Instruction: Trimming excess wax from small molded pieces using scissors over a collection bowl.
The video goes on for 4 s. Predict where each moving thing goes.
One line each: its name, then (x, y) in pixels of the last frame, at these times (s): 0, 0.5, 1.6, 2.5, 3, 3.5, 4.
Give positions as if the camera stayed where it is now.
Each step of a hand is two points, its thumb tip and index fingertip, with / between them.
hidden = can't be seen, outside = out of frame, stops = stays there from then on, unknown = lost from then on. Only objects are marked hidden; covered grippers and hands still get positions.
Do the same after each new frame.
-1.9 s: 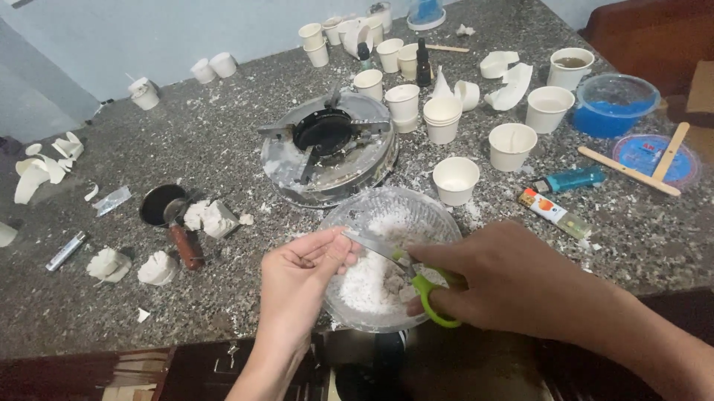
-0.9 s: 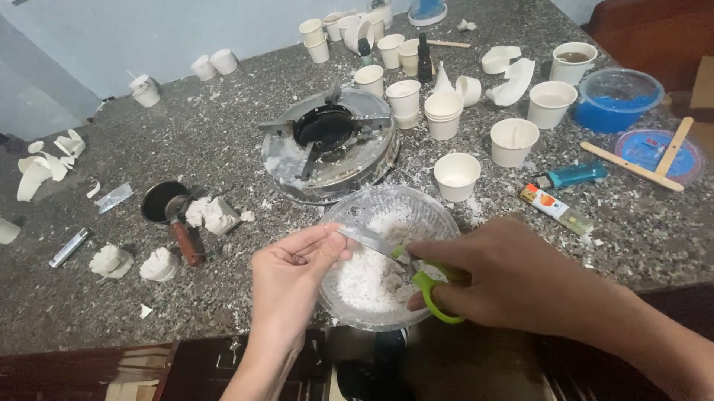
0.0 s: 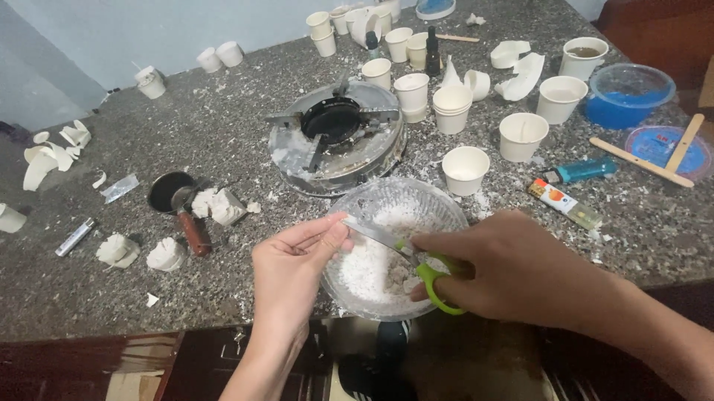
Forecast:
green-handled scissors: (411, 257) (416, 253) (413, 253) (478, 235) (475, 214) (459, 235) (417, 257)
small white wax piece: (347, 221) (346, 219) (356, 221) (334, 225) (354, 226) (371, 227) (353, 228)
left hand: (346, 231)/(343, 213) (344, 229)/(342, 210) (352, 232)/(350, 212) (334, 241)/(323, 211) (355, 237)/(370, 224) (371, 239)/(372, 220) (354, 244)/(352, 226)
right hand: (438, 276)/(412, 250) (426, 290)/(420, 249) (430, 281)/(419, 249) (513, 255)/(476, 239) (492, 240)/(476, 213) (476, 255)/(453, 244) (447, 282)/(416, 251)

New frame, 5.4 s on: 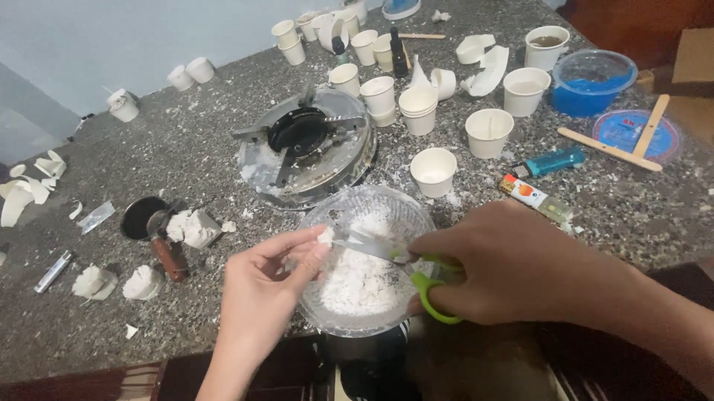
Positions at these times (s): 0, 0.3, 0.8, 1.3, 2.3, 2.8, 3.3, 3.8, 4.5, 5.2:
left hand: (328, 252)/(327, 229) (337, 255)/(332, 230) (325, 252)/(328, 230) (335, 259)/(331, 234) (330, 253)/(332, 224) (331, 251)/(338, 226) (334, 257)/(340, 240) (328, 255)/(333, 233) (321, 250)/(324, 229) (331, 248)/(333, 231)
right hand: (432, 293)/(412, 260) (432, 290)/(405, 259) (438, 290)/(415, 263) (433, 287)/(406, 260) (427, 282)/(412, 250) (442, 285)/(405, 261) (443, 274)/(419, 259) (428, 297)/(402, 262) (432, 287)/(407, 257) (435, 276)/(415, 250)

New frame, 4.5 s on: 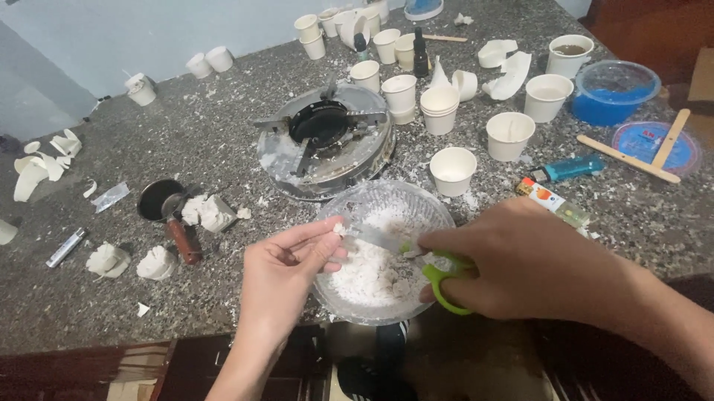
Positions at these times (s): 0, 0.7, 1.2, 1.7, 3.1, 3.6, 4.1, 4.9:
green-handled scissors: (416, 253) (420, 248) (415, 252) (416, 252) (420, 250) (424, 240) (411, 252) (415, 252)
left hand: (337, 241)/(340, 221) (347, 239)/(349, 223) (342, 235)/(349, 220) (334, 233)/(341, 218) (338, 235)/(346, 230) (336, 239)/(342, 233) (350, 243)/(358, 240) (343, 235)/(349, 233)
right hand: (445, 283)/(421, 253) (447, 273)/(428, 247) (451, 276)/(420, 249) (452, 281)/(420, 247) (451, 278)/(424, 245) (454, 258)/(426, 238) (443, 275)/(409, 250) (448, 281)/(421, 249)

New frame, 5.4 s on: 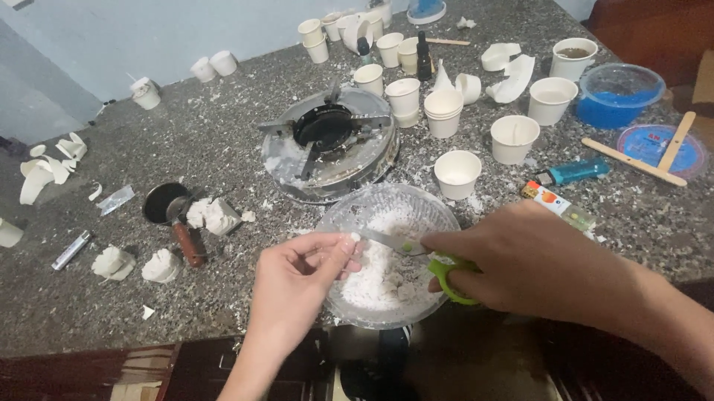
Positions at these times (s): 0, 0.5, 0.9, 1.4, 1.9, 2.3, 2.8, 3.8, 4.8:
green-handled scissors: (419, 252) (416, 254) (420, 253) (425, 252) (416, 256) (421, 250) (416, 254) (447, 205) (435, 196)
left hand: (356, 242)/(364, 242) (350, 241)/(357, 238) (355, 244)/(360, 233) (345, 242)/(352, 233) (351, 248)/(356, 235) (344, 241)/(345, 234) (360, 247)/(363, 242) (352, 251)/(322, 182) (330, 284)/(345, 242)
right hand: (452, 270)/(430, 248) (435, 286)/(418, 255) (434, 288)/(417, 254) (455, 274)/(426, 248) (447, 281)/(419, 255) (442, 279)/(426, 252) (443, 280)/(423, 252) (469, 221)/(438, 186) (466, 206)/(430, 178)

